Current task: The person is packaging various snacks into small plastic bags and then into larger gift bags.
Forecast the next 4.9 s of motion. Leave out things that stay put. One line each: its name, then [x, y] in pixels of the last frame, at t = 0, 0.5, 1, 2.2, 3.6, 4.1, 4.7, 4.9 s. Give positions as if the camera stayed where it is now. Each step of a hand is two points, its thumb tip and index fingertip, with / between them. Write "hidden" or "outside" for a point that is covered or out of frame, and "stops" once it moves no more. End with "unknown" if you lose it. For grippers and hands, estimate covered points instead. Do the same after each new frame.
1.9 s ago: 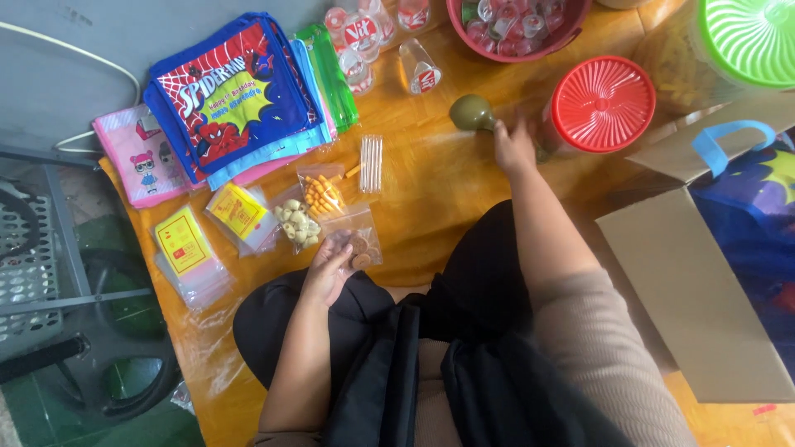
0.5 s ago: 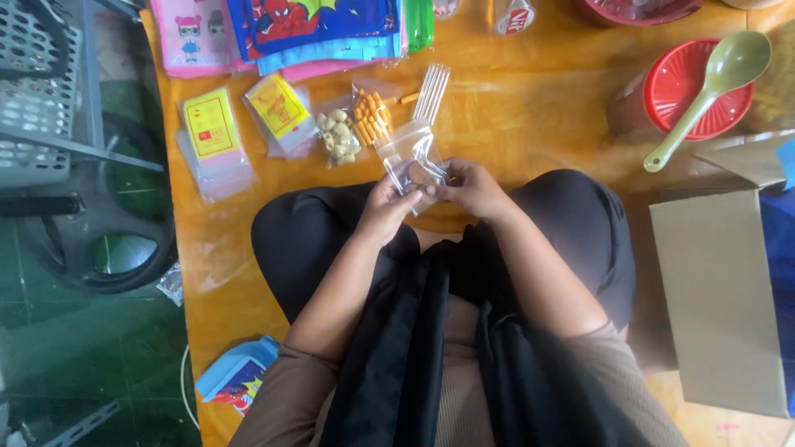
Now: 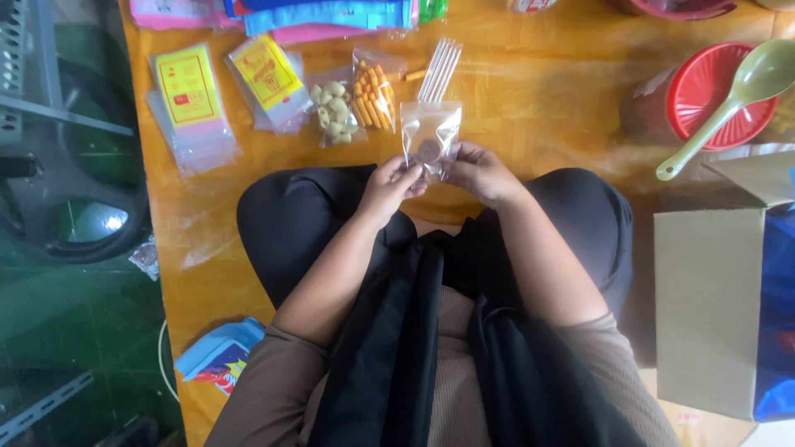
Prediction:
small clear bag of brown cookies: [430, 140] [422, 158] [405, 155] [410, 157] [404, 144] stops
right hand: [439, 166]/[441, 157] [430, 175]/[437, 146] [430, 178]/[432, 165] [414, 177]/[424, 157] [420, 155]/[424, 148] [432, 150]/[442, 154] [412, 190]/[420, 153] [412, 194]/[419, 158]

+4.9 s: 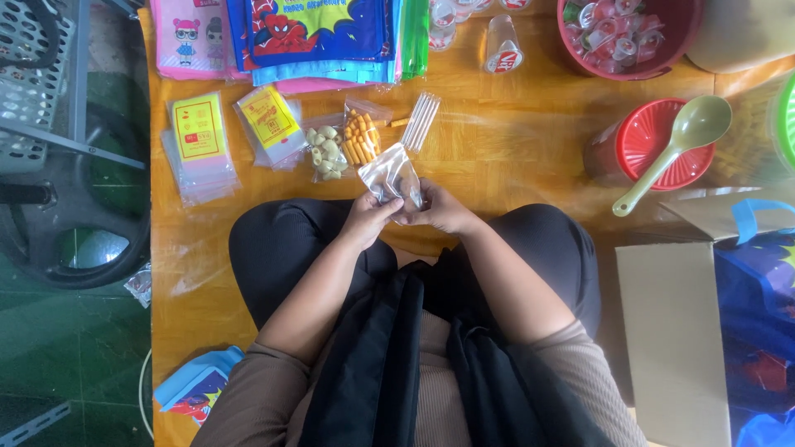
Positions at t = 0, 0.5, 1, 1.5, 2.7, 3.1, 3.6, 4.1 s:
small clear bag of brown cookies: [393, 181] [393, 186] [400, 193] [398, 182] [399, 203] [401, 212] [406, 212] [408, 217]
left hand: [402, 199]/[397, 195] [385, 180]/[394, 187] [405, 203]/[401, 194] [410, 210]/[398, 190] [391, 179]/[395, 190] [395, 189]/[400, 195] [392, 183]/[392, 187] [399, 189]/[399, 197]
right hand: [400, 225]/[407, 193] [418, 179]/[416, 181] [408, 220]/[414, 178] [409, 208]/[415, 194] [410, 219]/[416, 197] [420, 189]/[423, 185] [423, 186]/[423, 186] [410, 198]/[411, 192]

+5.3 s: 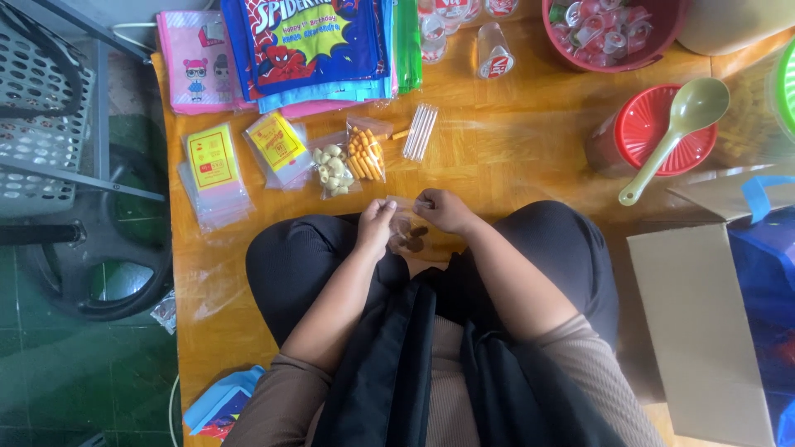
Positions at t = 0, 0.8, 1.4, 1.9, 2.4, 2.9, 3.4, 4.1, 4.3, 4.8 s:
small clear bag of brown cookies: [407, 227] [403, 212] [408, 160] stops
small clear zip bag for jelly cups: hidden hidden hidden hidden hidden [259, 160] [308, 180] [316, 172] [358, 184] [397, 228]
red bucket of jelly cups: [614, 21] [614, 21] [614, 21] [614, 21] [614, 21] [614, 21] [614, 10] [520, 114] [510, 135] [503, 142]
left hand: [396, 202]/[397, 210] [386, 189]/[385, 193] [376, 195]/[373, 190] [269, 158]/[259, 153] [279, 174]/[258, 180] [271, 155]/[258, 151] [307, 189]/[295, 163] [298, 162]/[303, 153] [338, 182]/[337, 171] [387, 220]/[390, 212]
right hand: [419, 209]/[422, 209] [411, 215]/[412, 201] [433, 164]/[452, 154] [418, 197]/[421, 192] [411, 191]/[414, 186] [456, 135]/[454, 137] [583, 60]/[577, 66] [493, 158]/[489, 160] [493, 177]/[476, 177] [405, 219]/[409, 218]

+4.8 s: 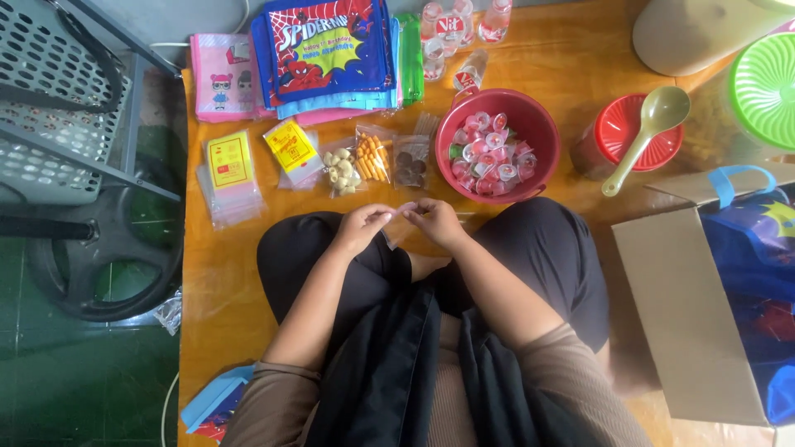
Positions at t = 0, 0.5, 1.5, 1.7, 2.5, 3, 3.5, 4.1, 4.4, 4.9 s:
small clear zip bag for jelly cups: [399, 226] [397, 197] [402, 216] [393, 214] [389, 233] [389, 214] [396, 228] [403, 242] [399, 210] [401, 203]
left hand: [389, 217]/[392, 211] [384, 211]/[386, 208] [412, 245]/[404, 182] [409, 226]/[401, 199] [390, 223]/[388, 195] [392, 214]/[397, 209] [400, 232]/[406, 221] [409, 265]/[419, 238] [418, 217]/[410, 185] [421, 218]/[405, 184]
right hand: [406, 217]/[410, 217] [386, 213]/[393, 212] [405, 216]/[409, 220] [411, 213]/[415, 212] [401, 216]/[398, 211] [406, 215]/[397, 210] [399, 242]/[403, 241] [413, 279]/[409, 263] [469, 167]/[463, 145] [482, 177]/[480, 167]

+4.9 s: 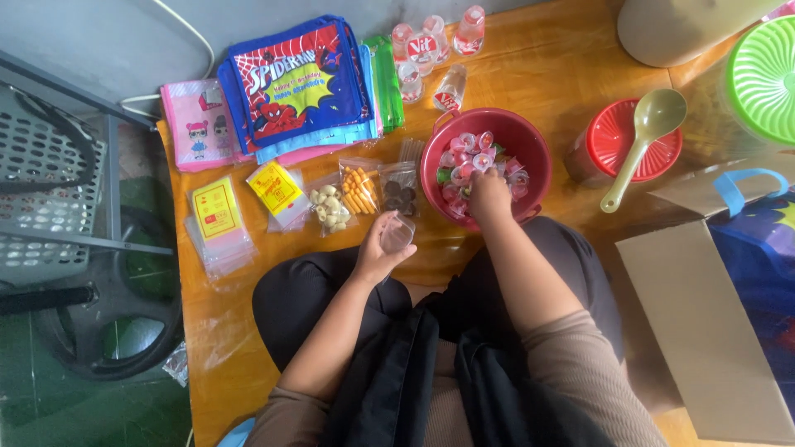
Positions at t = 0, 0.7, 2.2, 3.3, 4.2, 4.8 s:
small clear zip bag for jelly cups: [396, 236] [390, 238] [394, 234] [394, 253] [398, 248] [400, 247]
pink jelly cup: [476, 181] [390, 240] [387, 243] [391, 265] stops
green jelly cup: hidden hidden hidden [407, 214] [400, 250] [402, 249]
left hand: [419, 250]/[398, 215] [416, 244]/[393, 220] [413, 244]/[403, 218] [392, 248]/[409, 231] [398, 240]/[411, 228] [401, 241]/[415, 228]
right hand: [480, 193]/[476, 182] [462, 183]/[456, 165] [467, 179]/[459, 167] [419, 226]/[409, 200] [490, 161]/[507, 148] [476, 160]/[476, 141]

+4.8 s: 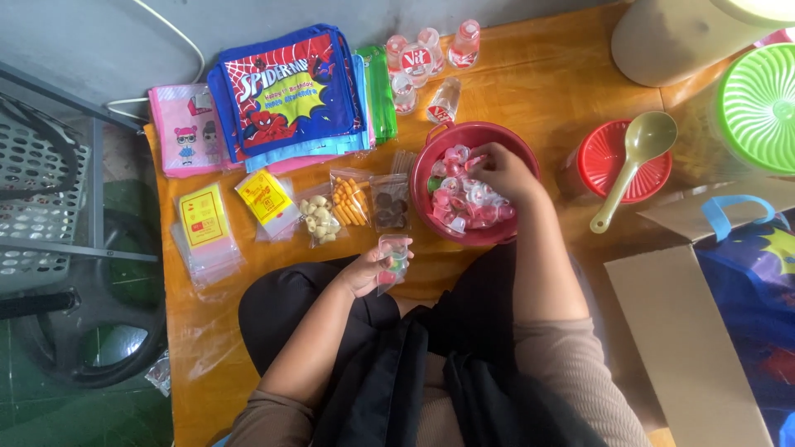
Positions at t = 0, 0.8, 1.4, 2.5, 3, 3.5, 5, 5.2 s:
small clear zip bag for jelly cups: [393, 261] [382, 293] [386, 257] [380, 253] [386, 259] [380, 253] [393, 209] [393, 209]
red bucket of jelly cups: [476, 184] [476, 184] [476, 184] [476, 184] [476, 184] [476, 184] [500, 158] [526, 130]
pink jelly cup: [385, 277] [376, 295] hidden hidden hidden hidden hidden hidden
green jelly cup: [395, 263] [388, 298] [388, 264] [380, 259] [390, 265] [377, 258] [394, 206] [394, 206]
pink jelly cup: [476, 165] [386, 282] hidden hidden hidden hidden hidden hidden
left hand: [394, 255]/[408, 241] [378, 252]/[408, 259] [392, 248]/[389, 248] [374, 238]/[373, 234] [384, 240]/[384, 237] [370, 236]/[368, 236] stops
right hand: [471, 176]/[472, 157] [391, 282]/[394, 283] [408, 251]/[408, 240] [397, 254]/[397, 240] [392, 253]/[395, 249] [401, 243]/[405, 238] [435, 190]/[437, 198] [460, 174]/[467, 178]

